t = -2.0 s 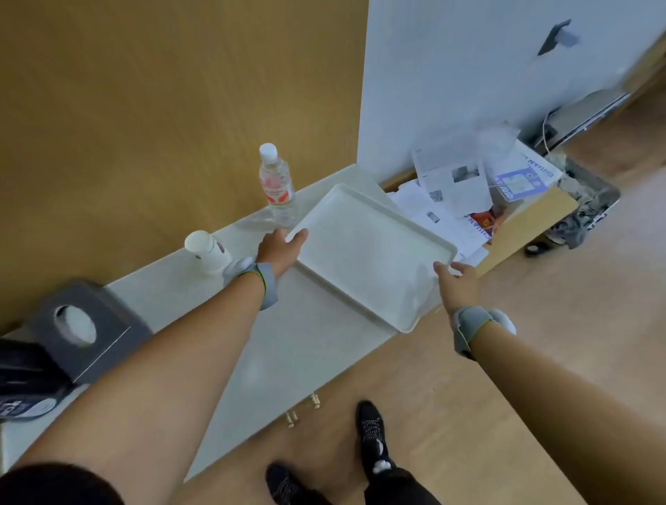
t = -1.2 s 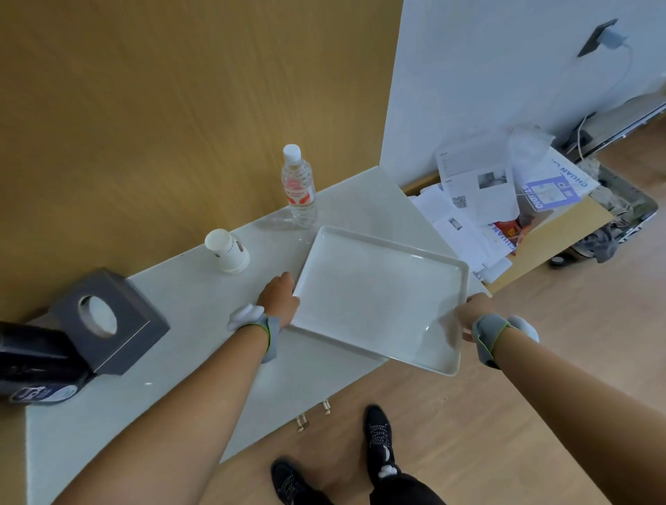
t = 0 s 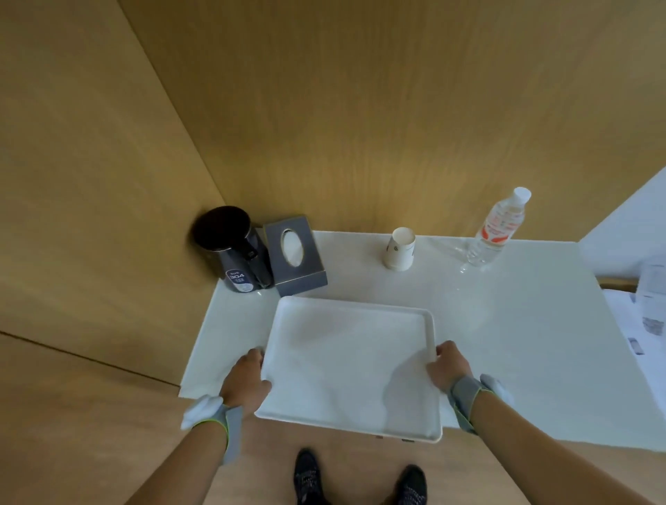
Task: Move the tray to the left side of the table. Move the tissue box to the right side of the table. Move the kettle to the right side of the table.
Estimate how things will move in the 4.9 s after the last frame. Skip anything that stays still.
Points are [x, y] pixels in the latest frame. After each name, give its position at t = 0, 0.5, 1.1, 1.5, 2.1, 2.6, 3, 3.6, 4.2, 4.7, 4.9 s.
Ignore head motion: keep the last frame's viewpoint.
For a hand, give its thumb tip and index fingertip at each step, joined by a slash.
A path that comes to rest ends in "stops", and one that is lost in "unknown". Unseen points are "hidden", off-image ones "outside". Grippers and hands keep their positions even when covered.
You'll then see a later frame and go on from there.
white rectangular tray: [351, 365] [308, 359] [280, 356] [275, 355] stops
gray tissue box: [296, 254] [296, 254] [296, 254] [296, 254] [296, 243] [354, 255] [410, 300] [418, 306] stops
black electric kettle: [234, 250] [234, 250] [234, 250] [234, 250] [234, 250] [234, 250] [234, 250] [234, 250] [239, 245] [257, 242] [288, 231]
left hand: [268, 379]/[261, 361] [224, 358]/[222, 328] [275, 368]/[243, 325] [276, 365]/[241, 319] [278, 364]/[243, 317] [281, 364]/[247, 316] [278, 365]/[244, 312] [277, 365]/[242, 313] [280, 364]/[242, 313] stops
right hand: [431, 361]/[436, 355] [389, 354]/[390, 345] [354, 354]/[359, 345] [276, 295]/[295, 260] [269, 284]/[303, 265] [338, 299]/[363, 271] [397, 350]/[421, 323] [365, 312]/[392, 284] [241, 242]/[245, 264] [262, 237]/[273, 258] [304, 230]/[315, 250]

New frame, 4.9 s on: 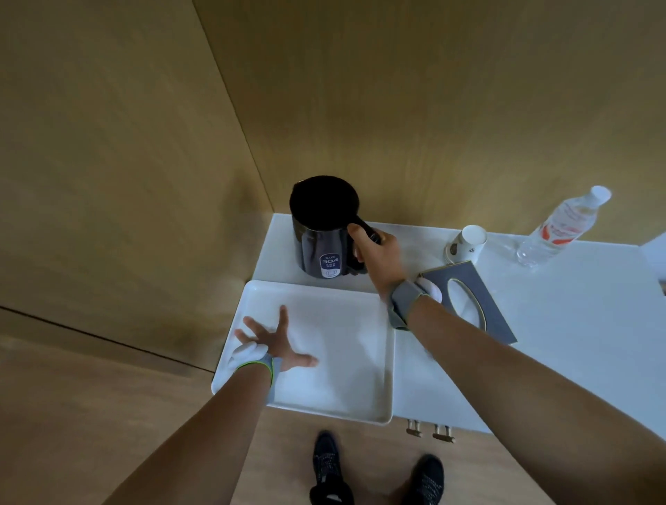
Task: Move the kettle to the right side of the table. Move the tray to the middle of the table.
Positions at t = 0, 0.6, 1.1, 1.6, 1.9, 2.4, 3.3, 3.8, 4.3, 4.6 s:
white rectangular tray: [310, 349] [311, 347] [311, 343] [313, 343] [314, 342] [312, 343] [318, 325] [325, 270] [328, 255] [326, 258]
black electric kettle: [328, 226] [493, 235] [552, 261] [549, 278] [543, 279] stops
left hand: [320, 361]/[279, 304] [318, 362]/[282, 303] [318, 357]/[280, 301] [319, 358]/[284, 300] [319, 358]/[282, 300] [320, 358]/[287, 308] [310, 386]/[301, 330] [314, 319]/[305, 277] [318, 301]/[309, 261] [344, 281]/[328, 252]
right hand: [351, 229]/[363, 251] [542, 255]/[535, 288] [597, 276]/[593, 306] [578, 284]/[574, 318] [569, 289]/[558, 312] [582, 305]/[599, 314] [347, 387]/[360, 332] [350, 322]/[361, 279] [353, 305]/[364, 264] [363, 291]/[382, 263]

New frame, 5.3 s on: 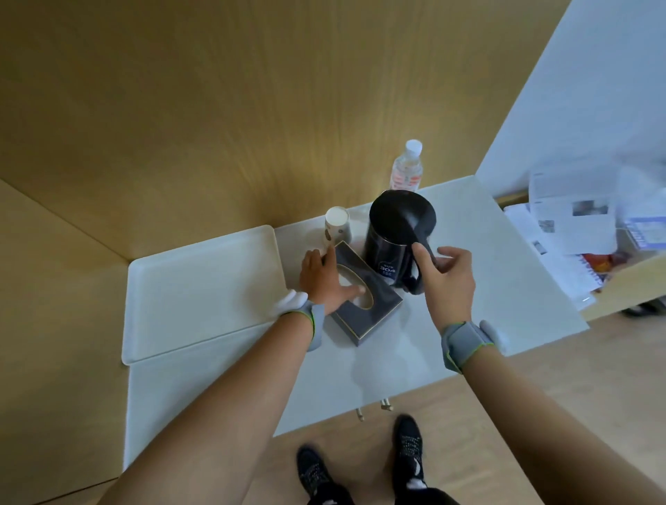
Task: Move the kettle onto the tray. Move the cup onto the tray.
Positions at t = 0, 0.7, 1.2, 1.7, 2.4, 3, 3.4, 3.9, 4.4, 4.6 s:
black electric kettle: [399, 237] [406, 233] [295, 195] [157, 243] [125, 261] [132, 263] stops
white paper cup: [337, 225] [337, 225] [337, 225] [337, 225] [337, 225] [333, 226] [330, 227] [226, 245] [212, 257] [215, 260]
left hand: [363, 287]/[331, 242] [230, 325]/[144, 341] [223, 336]/[148, 347] [221, 333]/[174, 344] [224, 334]/[177, 344] stops
right hand: [416, 246]/[433, 255] [435, 239]/[430, 264] [328, 181]/[333, 217] [173, 221]/[182, 240] [134, 236]/[150, 255] [297, 211]/[309, 197] [320, 228]/[335, 209] [213, 256]/[234, 233] [201, 275]/[218, 237] [213, 253]/[241, 217]

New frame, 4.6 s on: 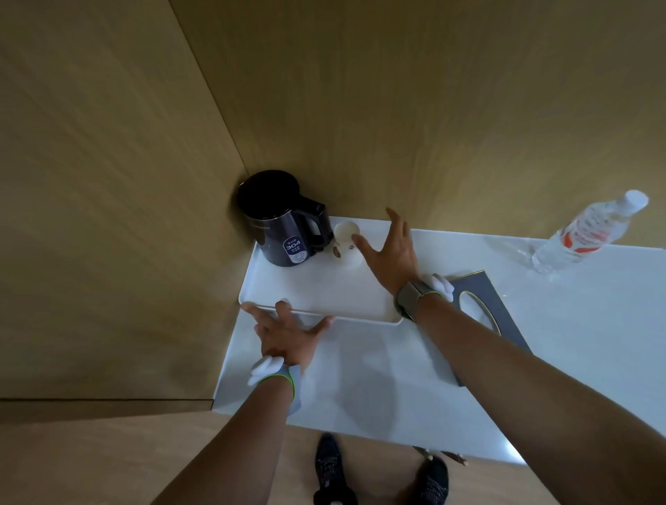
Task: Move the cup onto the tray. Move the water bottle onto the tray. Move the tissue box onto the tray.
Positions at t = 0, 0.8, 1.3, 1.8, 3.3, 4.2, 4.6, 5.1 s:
gray tissue box: [480, 314] [480, 314] [480, 314] [480, 314] [469, 323] [348, 287] [338, 282] [339, 284]
clear water bottle: [586, 233] [586, 233] [583, 225] [460, 191] [386, 218] stops
left hand: [334, 317]/[287, 306] [336, 318]/[289, 310] [335, 317]/[287, 310] [333, 317]/[288, 311] [334, 319]/[288, 312] [328, 328]/[286, 309] stops
right hand: [354, 236]/[389, 210] [556, 232]/[616, 232] [565, 223]/[603, 217] [441, 194]/[481, 173] [432, 330]/[494, 289] [333, 320]/[340, 242] [326, 312]/[322, 242] [325, 313]/[323, 247]

